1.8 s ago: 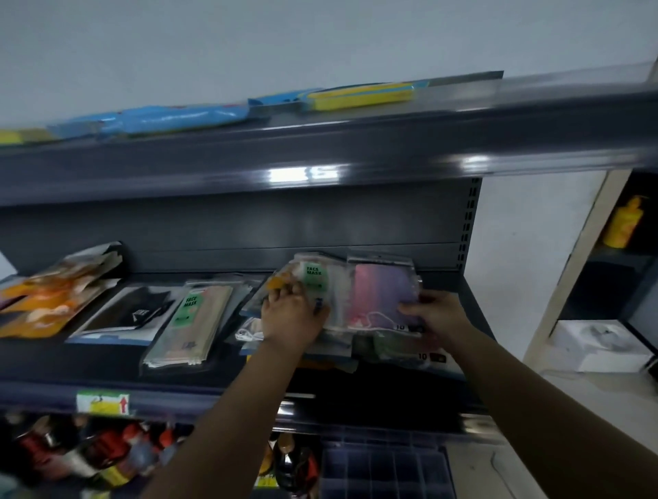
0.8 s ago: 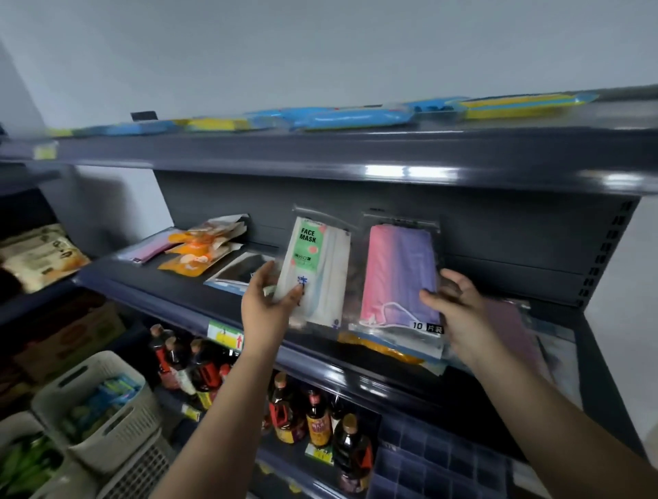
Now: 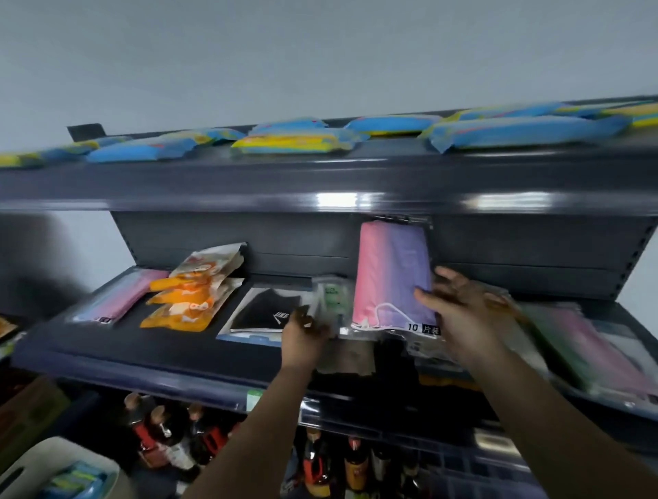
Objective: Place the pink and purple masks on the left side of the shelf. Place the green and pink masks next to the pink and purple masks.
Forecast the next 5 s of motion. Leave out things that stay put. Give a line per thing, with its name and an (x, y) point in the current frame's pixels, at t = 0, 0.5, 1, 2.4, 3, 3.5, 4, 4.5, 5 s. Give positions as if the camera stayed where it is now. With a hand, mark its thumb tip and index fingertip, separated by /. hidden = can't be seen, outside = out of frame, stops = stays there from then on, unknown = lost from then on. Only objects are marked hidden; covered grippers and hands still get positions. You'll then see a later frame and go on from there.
pink and purple mask pack: (393, 277) (276, 311) (105, 363) (98, 296) (128, 290) (122, 290) stops
white face mask pack with green label and blue print: (333, 301) (345, 311) stops
left hand: (324, 325)/(314, 314) (250, 353)/(225, 333) (34, 439)/outside (33, 324)/(23, 303) (67, 303)/(74, 292) (93, 294)/(110, 270) (165, 346)/(191, 311) (294, 424)/(318, 372) (391, 371)/(401, 333)
right hand: (406, 291)/(424, 273) (291, 334)/(305, 301) (107, 424)/(139, 347) (59, 332)/(109, 295) (83, 304)/(128, 286) (102, 310)/(126, 286) (180, 375)/(211, 347) outside/(386, 455) (433, 419)/(467, 376)

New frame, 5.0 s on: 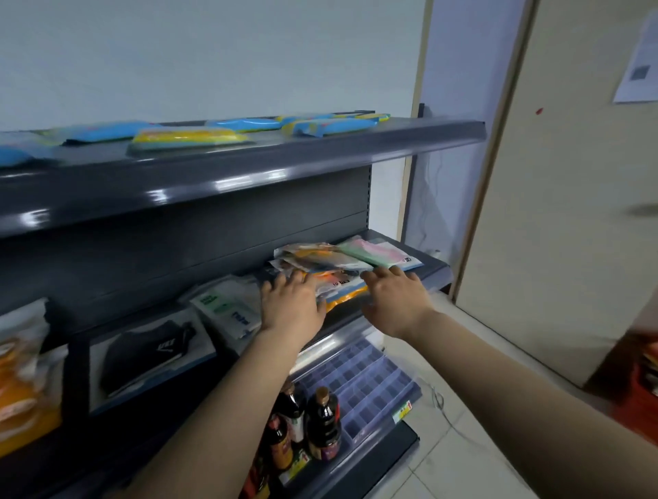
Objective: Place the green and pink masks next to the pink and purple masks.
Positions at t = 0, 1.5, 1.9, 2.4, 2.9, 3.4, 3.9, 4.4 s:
orange cartoon mask pouch: (314, 255) (326, 252) (318, 257) (324, 243) (310, 232) (228, 284) (95, 410) outside
green and pink mask pack: (374, 252) (370, 256) (367, 259) (369, 260) (360, 239) (295, 270) (218, 344) (153, 349)
left hand: (323, 295)/(313, 273) (320, 245)/(304, 243) (321, 253)/(289, 248) (314, 242)/(303, 237) (309, 252)/(298, 235) (232, 315)/(197, 305) (83, 475)/(15, 481) outside
right hand: (362, 300)/(361, 271) (369, 257)/(369, 250) (364, 259)/(369, 245) (377, 249)/(377, 239) (375, 227)/(372, 218) (313, 256)/(309, 239) (232, 332)/(233, 304) (154, 343)/(167, 313)

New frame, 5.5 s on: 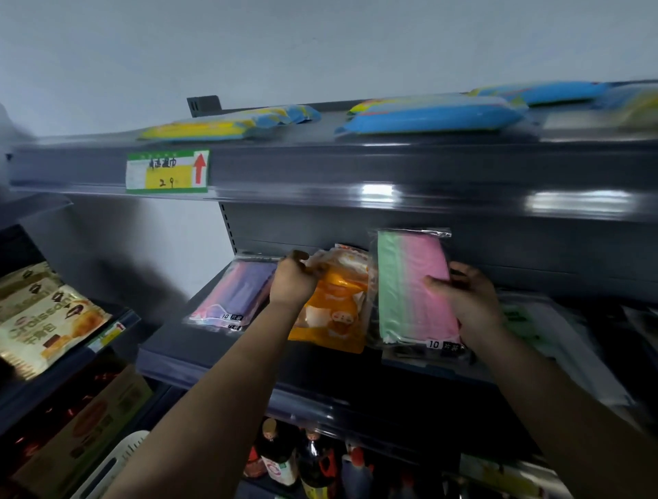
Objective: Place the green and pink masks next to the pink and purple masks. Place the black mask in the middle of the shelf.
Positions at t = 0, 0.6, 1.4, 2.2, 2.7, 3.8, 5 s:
orange cartoon mask pouch: (337, 280) (361, 276) stops
green and pink mask pack: (415, 291) (274, 287) (234, 288) (247, 292) stops
left hand: (319, 265)/(308, 258) (240, 301)/(231, 277) (210, 296)/(208, 274) (337, 320)/(340, 284) (635, 443)/(627, 380) outside outside
right hand: (419, 281)/(438, 264) (279, 288)/(304, 261) (233, 296)/(258, 272) (366, 339)/(376, 301) outside outside outside

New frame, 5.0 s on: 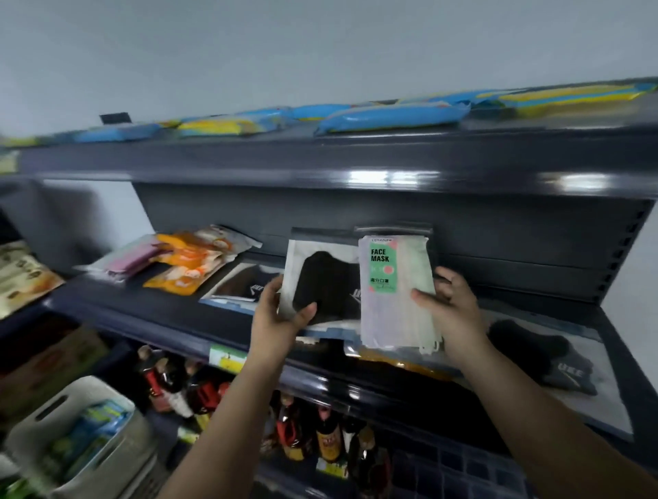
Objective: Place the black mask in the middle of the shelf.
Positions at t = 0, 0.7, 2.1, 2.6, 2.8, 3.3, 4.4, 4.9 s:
black mask pack: (327, 286) (232, 283) (251, 284) stops
pastel face mask pack with green label: (397, 289) (313, 277) (325, 291) (314, 291) stops
orange cartoon mask pouch: hidden (423, 305) (423, 305) (423, 305) (423, 305) (419, 305) (436, 304) (418, 289)
black mask pack: (545, 358) (545, 358) (545, 358) (545, 358) (545, 358) (545, 358) (529, 361) (546, 344)
left hand: (313, 309)/(296, 282) (207, 290)/(193, 271) (251, 290)/(256, 274) (283, 287)/(290, 271) (301, 284)/(304, 277) (405, 303)/(401, 279) (435, 333)/(403, 286) (422, 324)/(383, 280)
right hand: (411, 294)/(432, 268) (306, 273)/(334, 254) (320, 284)/(346, 265) (297, 292)/(315, 274) (333, 279)/(341, 265) (443, 317)/(457, 303) (536, 373)/(592, 346) (603, 357)/(615, 340)

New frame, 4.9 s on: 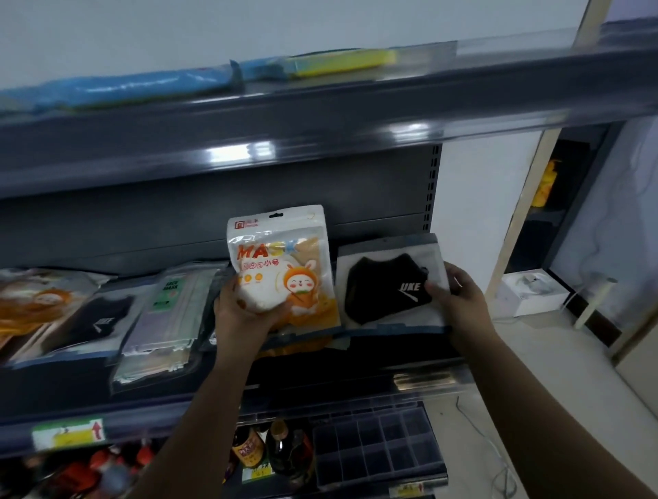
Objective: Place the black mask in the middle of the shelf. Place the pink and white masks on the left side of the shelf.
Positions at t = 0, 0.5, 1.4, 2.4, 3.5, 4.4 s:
orange cartoon mask pouch: (283, 271) (197, 299) outside outside outside outside
black mask pack: (391, 287) (322, 279) outside (90, 315) (72, 321) (72, 321)
left hand: (289, 305)/(242, 273) (195, 348)/(142, 319) outside outside outside outside
right hand: (427, 284)/(431, 268) (360, 289)/(366, 267) (20, 444)/(64, 391) (115, 303)/(143, 283) outside outside

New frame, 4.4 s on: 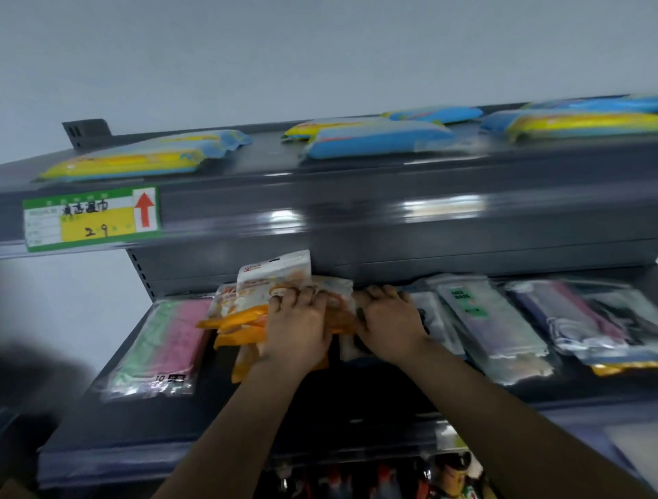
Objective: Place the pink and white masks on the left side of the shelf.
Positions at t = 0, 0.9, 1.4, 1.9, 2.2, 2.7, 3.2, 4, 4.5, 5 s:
pink, white and purple mask pack: (563, 313) (563, 313) (563, 313) (556, 305) (567, 304) (589, 301) (614, 387) outside outside (50, 479)
black mask pack: (622, 317) (622, 317) (622, 317) (626, 316) (644, 308) outside (622, 338) (429, 477) (274, 485) (208, 366)
left hand: (331, 317)/(326, 284) (625, 368)/(596, 328) (601, 332)/(571, 314) (607, 326)/(551, 305) (609, 325)/(548, 300) (639, 329)/(589, 312) outside outside outside outside
right hand: (350, 313)/(354, 292) outside outside (649, 319)/(644, 314) outside outside outside/(656, 314) (493, 456)/(492, 434) (330, 467)/(324, 437) (256, 352)/(261, 326)

